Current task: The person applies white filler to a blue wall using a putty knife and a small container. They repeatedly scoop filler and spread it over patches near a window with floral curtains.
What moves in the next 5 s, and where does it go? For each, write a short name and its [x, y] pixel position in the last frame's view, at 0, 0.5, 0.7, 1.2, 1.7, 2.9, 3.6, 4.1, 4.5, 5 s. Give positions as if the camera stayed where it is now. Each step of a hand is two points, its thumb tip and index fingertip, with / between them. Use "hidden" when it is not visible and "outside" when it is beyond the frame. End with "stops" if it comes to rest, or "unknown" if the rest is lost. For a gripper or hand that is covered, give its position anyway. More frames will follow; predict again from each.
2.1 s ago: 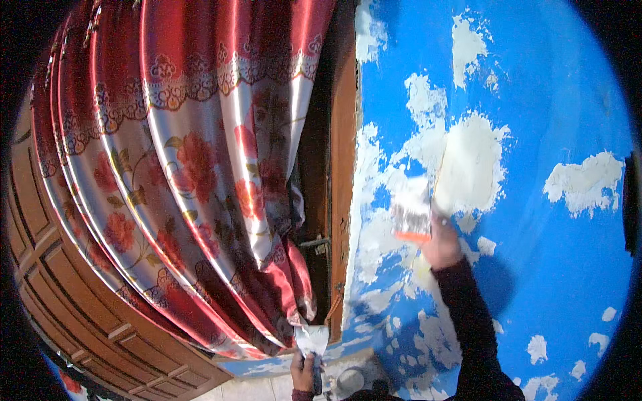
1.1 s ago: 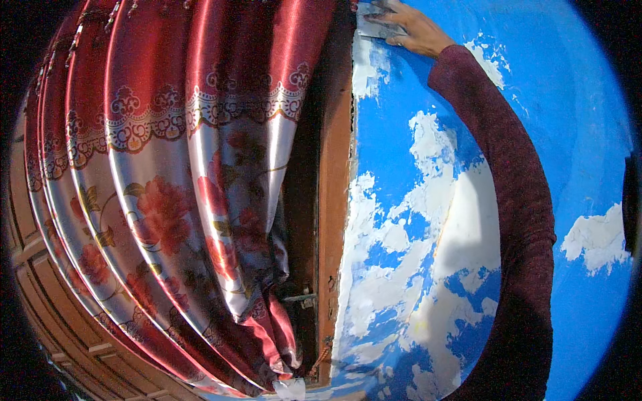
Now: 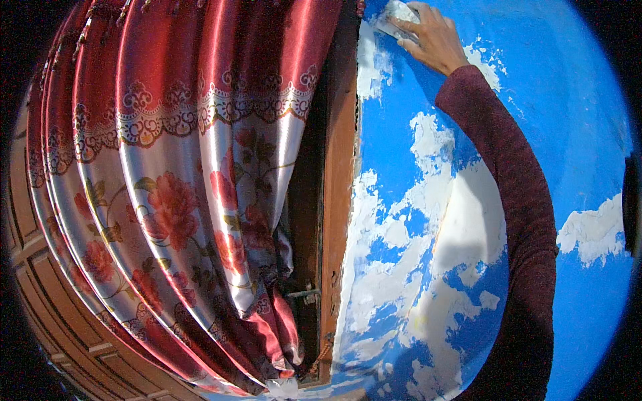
wide scraper with orange grip: [397, 20] [391, 23] [384, 19] [382, 20] [375, 304] [398, 31] [375, 23] [384, 26] [413, 28] [400, 11]
putty knife with dark handle: [283, 389] [286, 392] [284, 392] [290, 391] [317, 337] [316, 357] [301, 369] [296, 370] [289, 377] [296, 379]
left hand: outside/[279, 399] outside/[285, 400] outside/[284, 400] outside/[290, 399] [314, 355]/[319, 352] [319, 370]/[317, 366] [302, 381]/[292, 372] [298, 383]/[298, 377] [287, 389]/[290, 387] [296, 391]/[299, 389]
right hand: [407, 38]/[393, 17] [399, 42]/[395, 28] [393, 35]/[385, 19] [394, 30]/[388, 17] [371, 319]/[357, 293] [405, 52]/[391, 21] [386, 29]/[380, 16] [393, 29]/[385, 23] [419, 44]/[411, 20] [394, 11]/[395, 8]

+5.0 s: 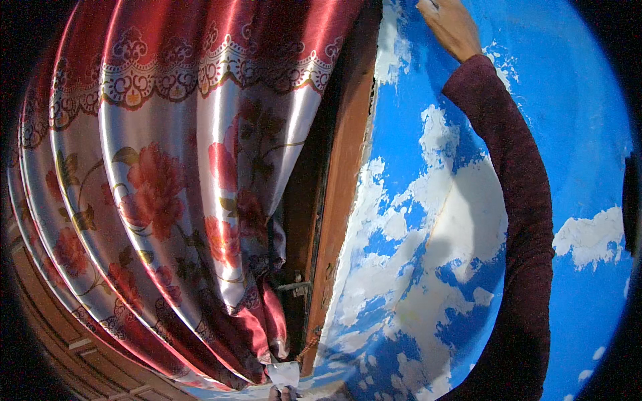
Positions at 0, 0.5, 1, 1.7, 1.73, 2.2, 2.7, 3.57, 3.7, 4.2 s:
wide scraper with orange grip: [428, 3] [422, 9] [399, 4] [397, 7] [396, 7] [405, 22] [403, 49] [416, 11] [409, 15] [424, 15]
putty knife with dark handle: [284, 376] [273, 378] [280, 383] [275, 382] [275, 383] [271, 383] [267, 382] [274, 377] stops
left hand: [285, 388]/[288, 386] [276, 392]/[277, 388] [280, 394]/[283, 394] [276, 393]/[279, 393] [276, 393]/[279, 393] [273, 393]/[277, 394] [267, 392]/[271, 393] [278, 391]/[282, 387] [277, 390]/[282, 388] [275, 392]/[271, 386]
right hand: [423, 2]/outside [432, 22]/[428, 7] [405, 12]/[408, 7] [403, 22]/[405, 15] [402, 23]/[404, 14] [405, 35]/[392, 11] [415, 60]/[401, 35] outside outside outside

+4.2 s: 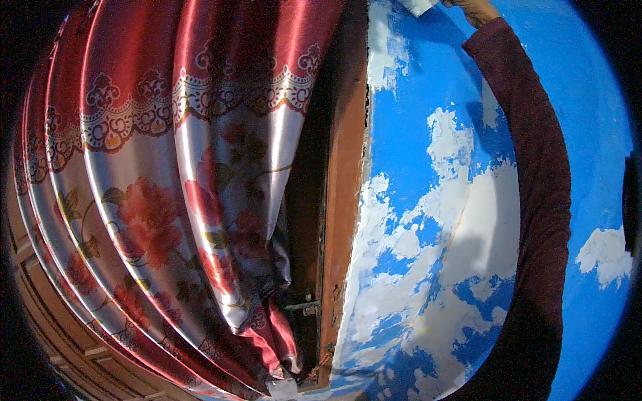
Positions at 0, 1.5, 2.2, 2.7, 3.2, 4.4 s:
wide scraper with orange grip: [418, 6] hidden [403, 114] [360, 383] [338, 379] [343, 365]
putty knife with dark handle: [282, 390] [287, 388] [287, 398] [305, 384] [301, 388] [316, 396]
left hand: outside/[284, 399] outside/[281, 398] outside [300, 400]/[304, 394] outside/[295, 391] outside/[307, 398]
right hand: outside [452, 24]/[453, 21] [422, 128]/[398, 113] [371, 385]/[362, 379] [353, 381]/[344, 373] [351, 353]/[348, 345]

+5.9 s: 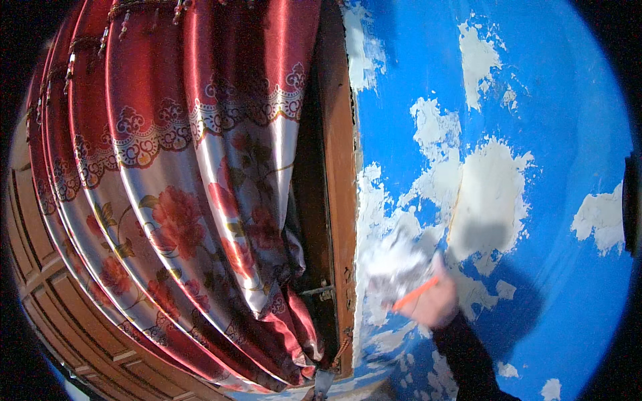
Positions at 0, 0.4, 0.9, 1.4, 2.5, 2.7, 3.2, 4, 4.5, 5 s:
wide scraper with orange grip: [401, 273] [411, 69] [376, 26] [384, 24] [376, 42] [377, 63] [375, 16] [401, 16] [377, 19] [380, 47]
right hand: [435, 252]/[393, 247] [414, 92]/[410, 43] [391, 41]/[367, 16] [403, 40]/[381, 25] [380, 53]/[378, 32] [382, 77]/[374, 52] [386, 33]/[363, 4] [409, 34]/[393, 16] [375, 25]/[388, 26] [383, 61]/[372, 37]

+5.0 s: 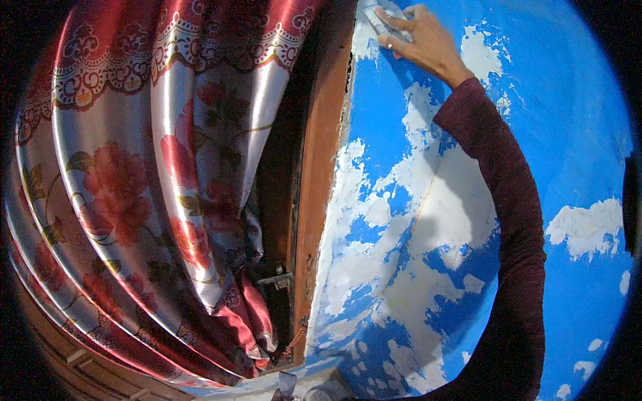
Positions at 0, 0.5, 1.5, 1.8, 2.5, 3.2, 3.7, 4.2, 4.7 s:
wide scraper with orange grip: [386, 24] [391, 11] [384, 38] [414, 55] [378, 63] [377, 82] [381, 23] [396, 45] [374, 21]
putty knife with dark handle: [287, 384] [286, 388] [286, 390] [284, 387] [286, 391] [286, 392] [277, 388] [280, 392] outside
left hand: [285, 393]/[288, 392] [285, 397]/[287, 395] [286, 399]/[288, 394] [283, 397]/[287, 395] outside/[287, 398] outside/[289, 398] outside/[283, 397] outside/[283, 397] outside
right hand: [385, 39]/[380, 13] [387, 9]/[393, 8] [391, 59]/[372, 30] [414, 76]/[405, 48] [377, 84]/[375, 51] [370, 104]/[372, 74] [382, 38]/[384, 17] [390, 65]/[395, 33] [376, 37]/[379, 21]

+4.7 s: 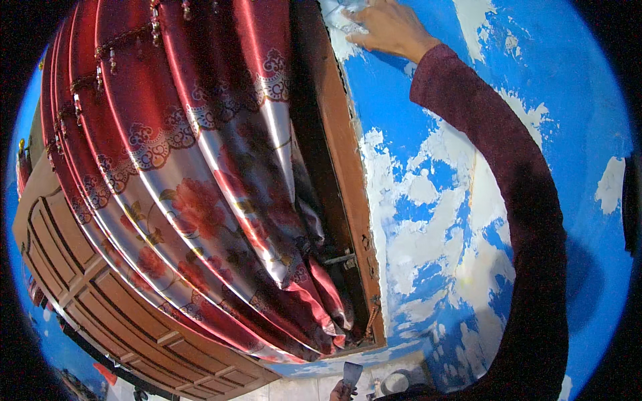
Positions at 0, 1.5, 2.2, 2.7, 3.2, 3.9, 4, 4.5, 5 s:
wide scraper with orange grip: [347, 19] [404, 394] outside outside outside outside outside outside outside
putty knife with dark handle: [351, 376] outside outside outside outside outside outside outside outside
left hand: [350, 383]/[351, 378] outside outside outside outside outside outside outside outside
right hand: [355, 33]/[354, 15] [423, 387]/[403, 388] outside outside outside outside outside outside outside

